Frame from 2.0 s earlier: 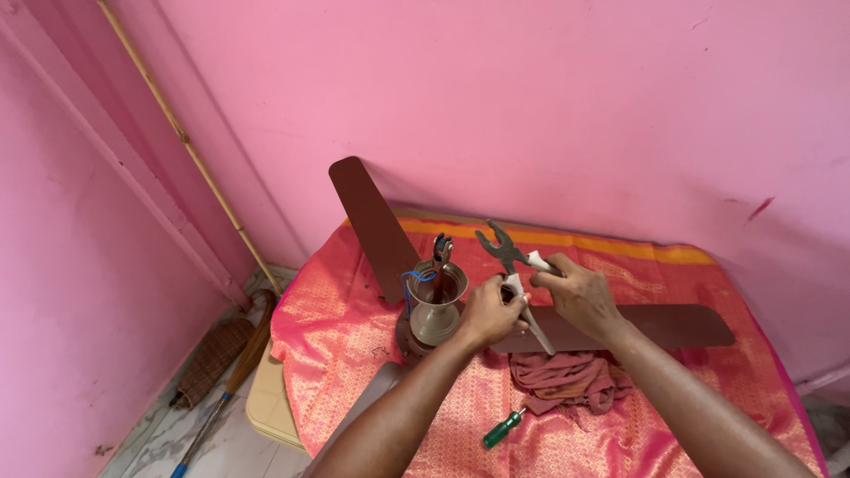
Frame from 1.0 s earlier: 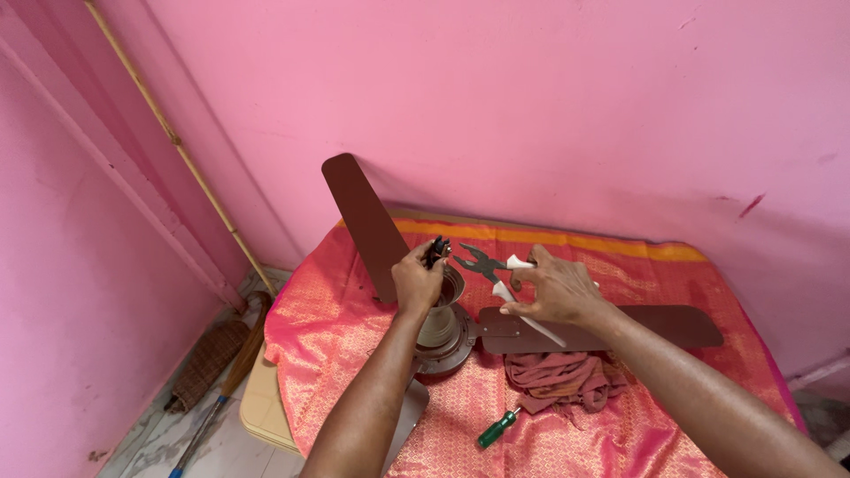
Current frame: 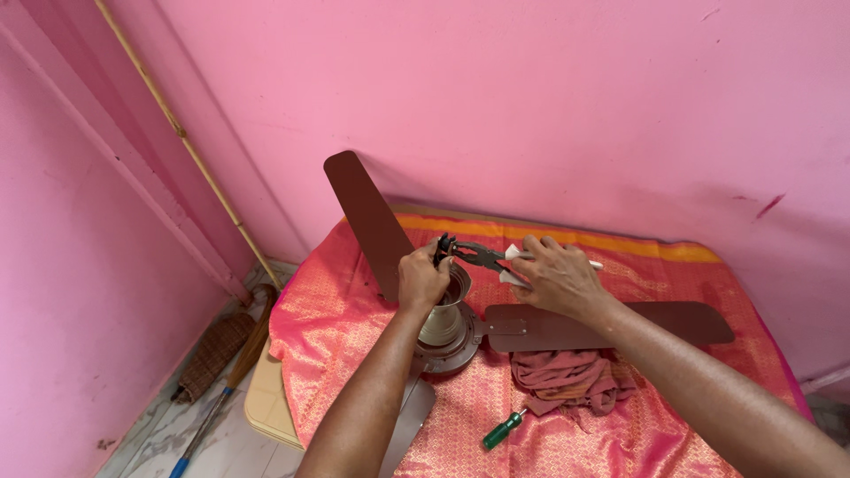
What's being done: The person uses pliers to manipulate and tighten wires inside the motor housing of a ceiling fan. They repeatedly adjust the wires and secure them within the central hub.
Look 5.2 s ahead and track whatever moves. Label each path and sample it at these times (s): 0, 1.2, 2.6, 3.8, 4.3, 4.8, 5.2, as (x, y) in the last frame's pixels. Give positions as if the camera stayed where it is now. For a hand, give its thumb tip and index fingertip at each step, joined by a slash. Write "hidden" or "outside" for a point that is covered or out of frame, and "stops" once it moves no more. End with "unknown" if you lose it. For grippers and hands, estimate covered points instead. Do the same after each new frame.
white-handled pliers: (502, 264) (498, 266) (498, 267) (496, 272) (499, 287) (500, 281) (502, 279)
right hand: (512, 290)/(511, 263) (516, 289)/(511, 243) (517, 295)/(506, 245) (516, 299)/(513, 259) (519, 287)/(498, 295) (513, 310)/(507, 270) (513, 306)/(506, 263)

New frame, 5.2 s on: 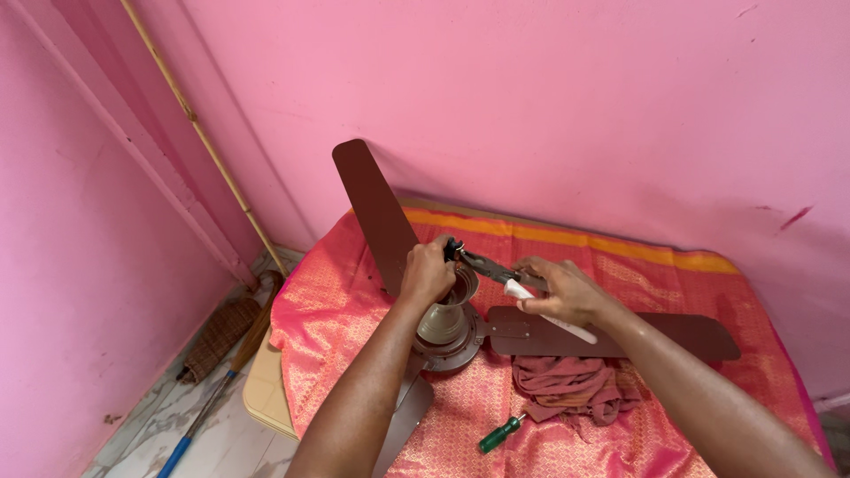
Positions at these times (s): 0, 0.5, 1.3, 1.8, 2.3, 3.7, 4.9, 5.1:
white-handled pliers: (511, 280) (508, 292) (523, 305) (507, 274) (503, 266) (509, 281) (518, 262) (518, 261)
right hand: (521, 309)/(516, 264) (531, 292)/(495, 305) (508, 313)/(515, 295) (504, 273)/(520, 269) (500, 264)/(514, 259) (493, 286)/(513, 267) (483, 271)/(504, 252) (483, 263)/(504, 249)

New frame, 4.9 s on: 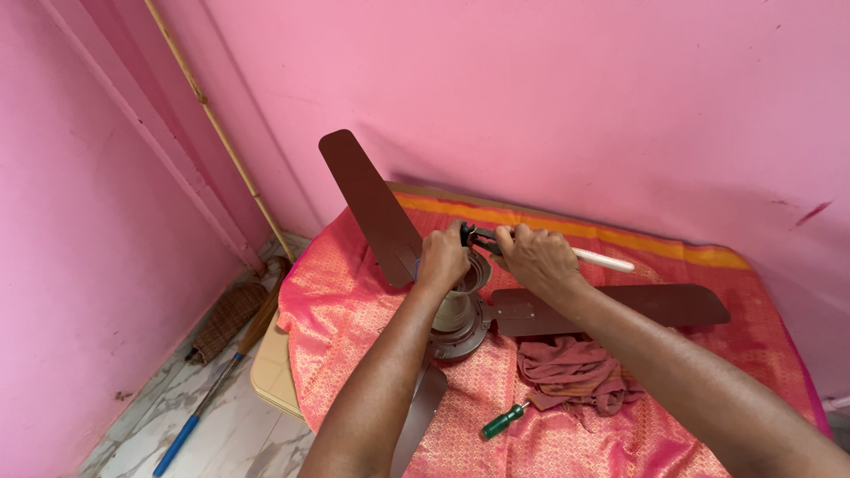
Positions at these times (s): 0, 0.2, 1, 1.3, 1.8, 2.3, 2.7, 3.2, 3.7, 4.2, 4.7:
white-handled pliers: (531, 250) (531, 249) (533, 250) (533, 245) (537, 245) (538, 249) (539, 252) (534, 284) (538, 285) (522, 302) (545, 349)
right hand: (495, 258)/(517, 240) (495, 250)/(518, 237) (493, 252)/(521, 245) (504, 239)/(524, 241) (495, 246)/(508, 230) (491, 248)/(513, 235) (491, 245)/(513, 240) (488, 262)/(510, 246) (487, 248)/(501, 272) (495, 250)/(478, 281) (505, 330)/(518, 315)

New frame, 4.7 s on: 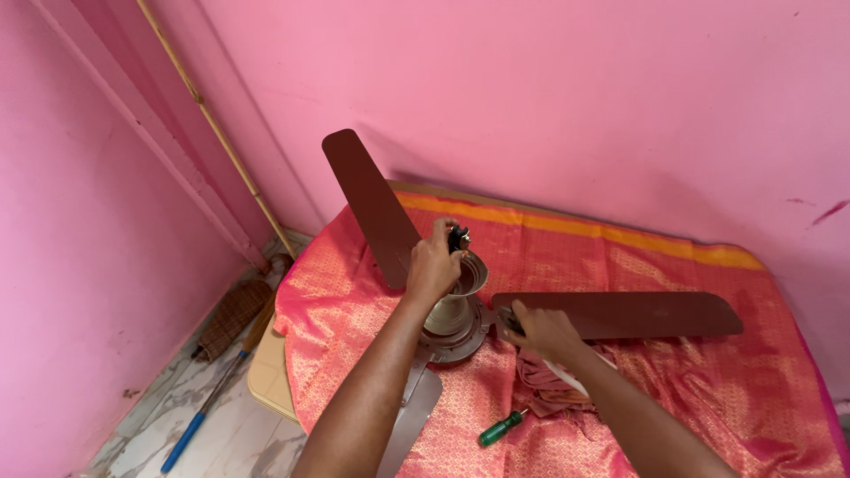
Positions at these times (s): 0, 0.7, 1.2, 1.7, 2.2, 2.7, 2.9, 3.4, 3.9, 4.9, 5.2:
white-handled pliers: (547, 352) (545, 378) stops
brown three-blade ceiling fan: (450, 320) (451, 321) (459, 318) (466, 317) (469, 320) (466, 324) (465, 325) (457, 328) (450, 332) stops
left hand: (462, 250)/(451, 222) (458, 250)/(447, 233) (458, 253)/(452, 233) (456, 260)/(451, 239) (461, 261)/(453, 241) (470, 250)/(458, 233) (470, 250)/(457, 234) (462, 252)/(450, 232) (465, 255)/(457, 236) stops
right hand: (505, 332)/(519, 316) (499, 265)/(497, 257) (477, 251)/(471, 242) (478, 254)/(473, 247) (474, 252)/(477, 242) (480, 240)/(483, 233) (478, 235)/(481, 230) (475, 243)/(477, 233) (476, 249)/(477, 239) (481, 246)/(484, 238) (480, 244)/(481, 238)

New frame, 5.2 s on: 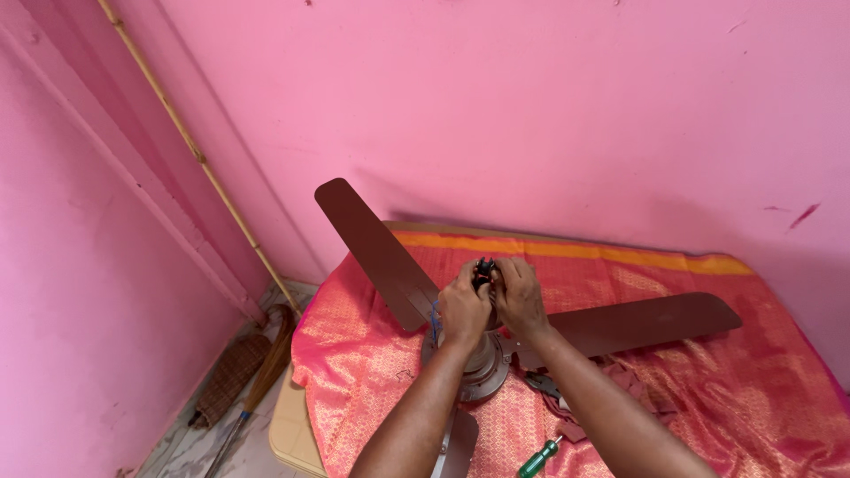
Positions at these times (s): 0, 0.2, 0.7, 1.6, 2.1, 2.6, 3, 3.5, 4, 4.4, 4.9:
white-handled pliers: (558, 394) (558, 394) (558, 394) (558, 394) (558, 394) (562, 399) (570, 399) (583, 344) (532, 312) (546, 288) (547, 295)
left hand: (484, 284)/(476, 262) (484, 284)/(476, 261) (486, 284)/(475, 261) (487, 282)/(477, 263) (484, 279)/(470, 259) (533, 331)/(535, 307) (552, 376)/(559, 349) (555, 338)/(552, 330) (498, 284)/(499, 304) (474, 286)/(451, 254) (476, 284)/(465, 259)
right hand: (497, 270)/(496, 264) (496, 269)/(498, 264) (496, 278)/(497, 264) (499, 273)/(502, 264) (521, 282)/(523, 269) (585, 406)/(591, 400) (580, 418)/(576, 411) (629, 350)/(625, 353) (541, 351)/(550, 328) (557, 320)/(546, 299) (567, 310)/(545, 302)

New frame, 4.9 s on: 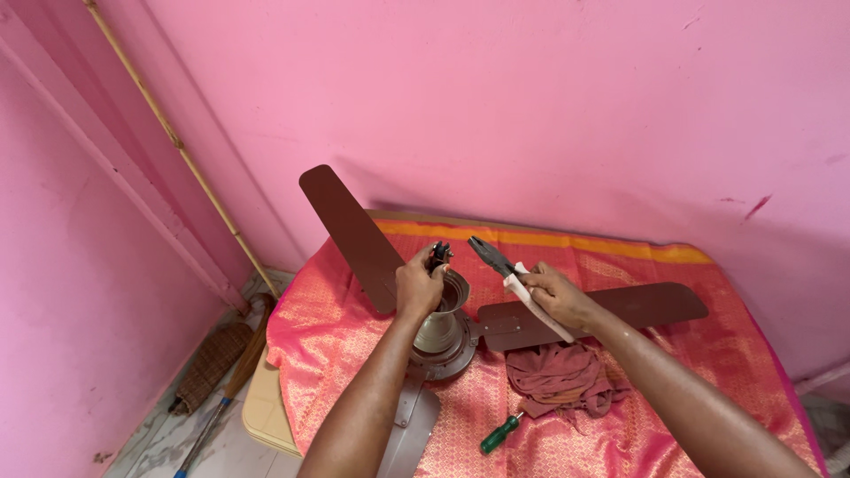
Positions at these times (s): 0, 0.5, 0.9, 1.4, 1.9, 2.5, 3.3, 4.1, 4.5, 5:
white-handled pliers: (514, 278) (511, 277) (506, 284) (498, 283) (495, 277) (496, 284) (498, 274) stops
left hand: (445, 266)/(434, 242) (446, 264)/(435, 240) (448, 264)/(437, 241) (445, 265)/(436, 241) (449, 274)/(434, 226) (452, 279)/(452, 254) (449, 279)/(446, 249) (448, 278)/(435, 242) (449, 277)/(441, 253) (445, 275)/(441, 250)
right hand: (531, 290)/(511, 283) (521, 294)/(504, 281) (517, 300)/(508, 286) (501, 321)/(502, 285) (501, 312)/(529, 294) (500, 309)/(533, 285) (502, 304)/(501, 250) (503, 292)/(513, 248) (503, 290)/(520, 258) (513, 298)/(520, 266)

